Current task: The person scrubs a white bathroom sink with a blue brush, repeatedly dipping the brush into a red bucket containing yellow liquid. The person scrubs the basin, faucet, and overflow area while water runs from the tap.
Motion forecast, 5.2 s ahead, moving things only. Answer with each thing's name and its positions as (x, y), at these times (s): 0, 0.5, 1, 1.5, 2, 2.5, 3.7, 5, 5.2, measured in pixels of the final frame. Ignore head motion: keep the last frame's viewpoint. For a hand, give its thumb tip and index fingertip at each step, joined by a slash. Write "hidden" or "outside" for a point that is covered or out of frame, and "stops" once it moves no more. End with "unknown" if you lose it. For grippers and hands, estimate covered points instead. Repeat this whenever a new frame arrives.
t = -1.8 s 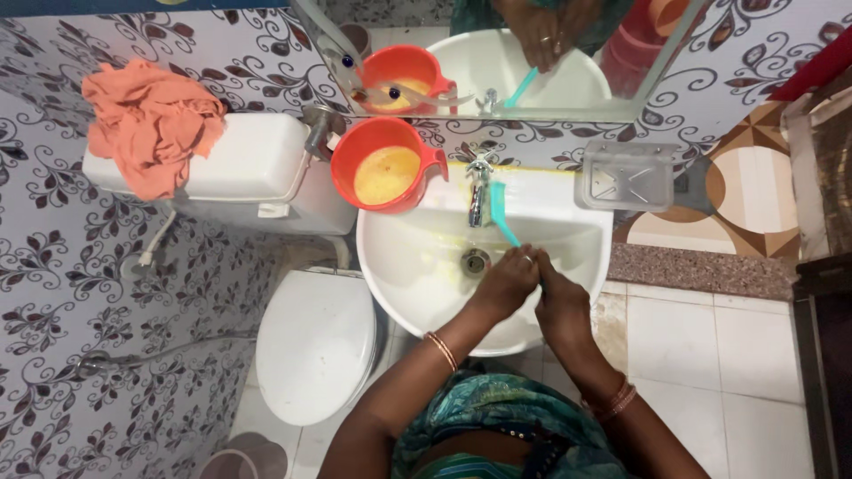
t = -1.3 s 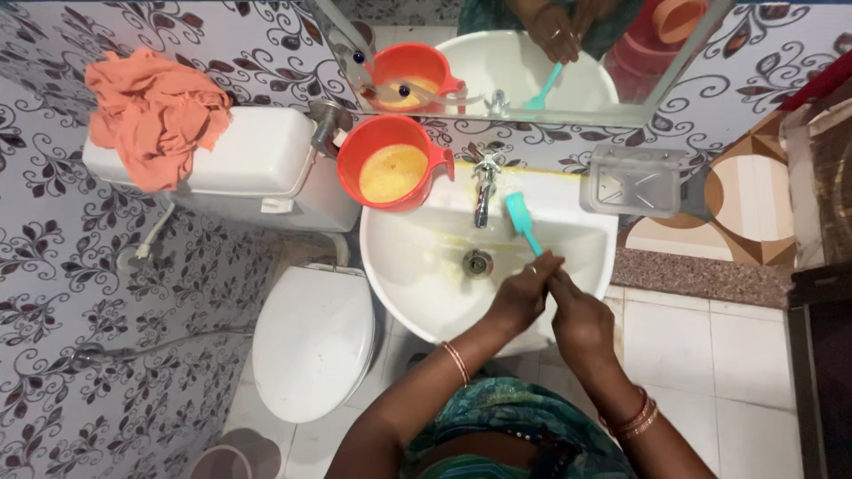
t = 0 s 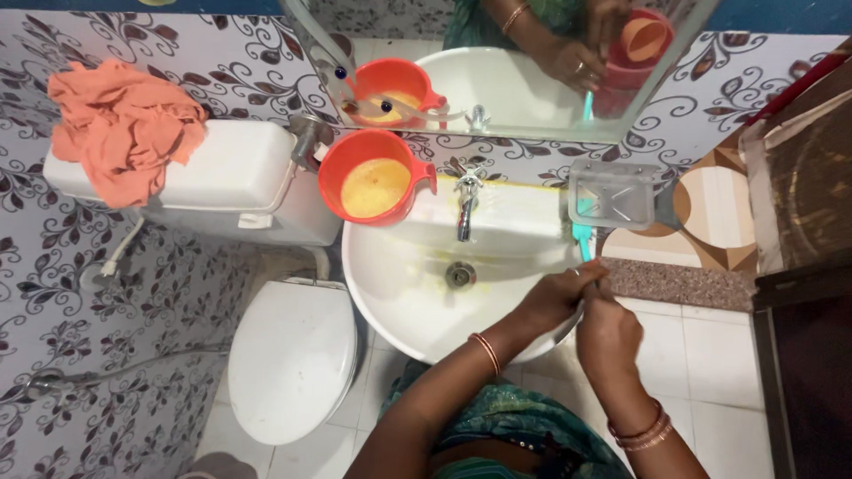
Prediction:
turquoise long-handled scrub brush: (587, 258) (551, 224) (613, 257) (548, 261) (531, 247) (510, 272) (495, 249) (532, 239) (542, 263)
left hand: (588, 287)/(607, 268) (555, 249)/(572, 228) (603, 291)/(632, 273) (555, 284)/(570, 266) (530, 279)/(552, 257) (530, 311)/(541, 286) (514, 279)/(527, 264) (543, 267)/(556, 248) (544, 297)/(561, 271)
right hand: (593, 304)/(583, 280) (572, 263)/(553, 248) (627, 321)/(616, 283) (582, 316)/(560, 279) (559, 304)/(542, 268) (565, 338)/(540, 304) (539, 301)/(520, 272) (555, 280)/(537, 263) (559, 313)/(547, 285)

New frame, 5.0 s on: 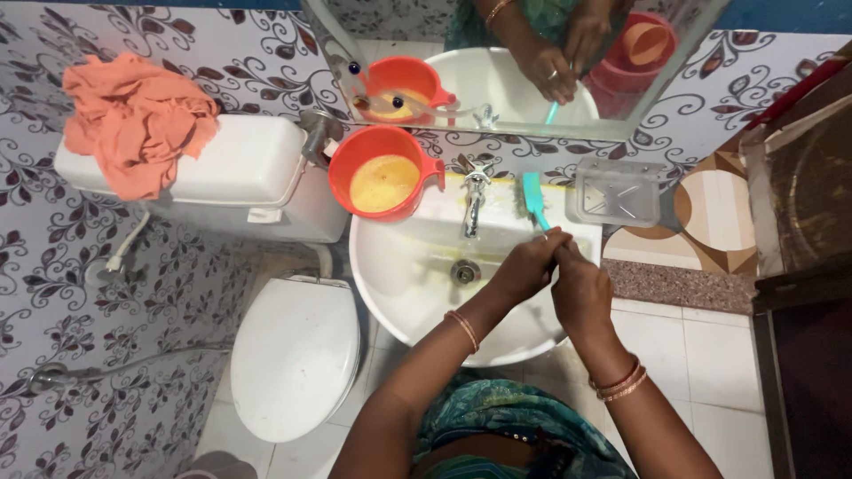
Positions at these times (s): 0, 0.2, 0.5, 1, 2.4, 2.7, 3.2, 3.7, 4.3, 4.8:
turquoise long-handled scrub brush: (546, 228) (555, 251) (570, 228) (607, 222) (622, 264) (628, 228) (623, 264) (611, 292) (572, 314) (500, 294)
left hand: (556, 256)/(569, 237) (556, 286)/(575, 259) (577, 255)/(594, 235) (608, 249)/(627, 230) (620, 303)/(642, 278) (639, 266)/(650, 237) (625, 312)/(646, 281) (618, 333)/(633, 297) (568, 309)/(574, 280) (504, 293)/(494, 260)
right hand: (569, 268)/(551, 250) (573, 301)/(561, 273) (592, 267)/(575, 249) (620, 259)/(609, 246) (638, 316)/(624, 293) (645, 272)/(633, 248) (642, 318)/(627, 294) (623, 331)/(619, 325) (571, 312)/(562, 302) (520, 267)/(505, 278)

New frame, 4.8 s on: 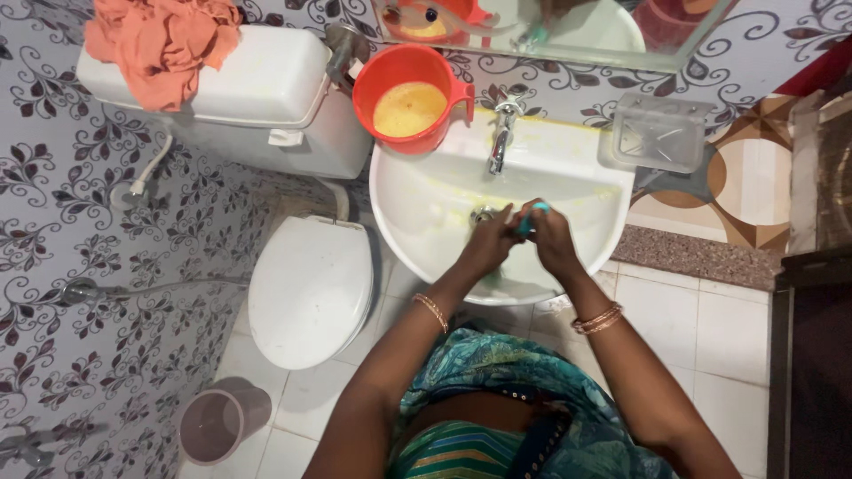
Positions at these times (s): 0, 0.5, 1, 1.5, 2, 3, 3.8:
turquoise long-handled scrub brush: (516, 233) (489, 214) (457, 196) (456, 209) (448, 215) (468, 217) (377, 82)
left hand: (520, 234)/(513, 200) (487, 213)/(494, 193) (459, 204)/(468, 188) (462, 219)/(463, 206) (463, 220)/(464, 215) (476, 224)/(481, 203) (384, 101)/(395, 45)
right hand: (542, 203)/(524, 216) (501, 206)/(494, 209) (475, 201)/(470, 191) (473, 226)/(474, 223) (478, 231)/(482, 231) (489, 237)/(494, 232) (390, 104)/(378, 91)

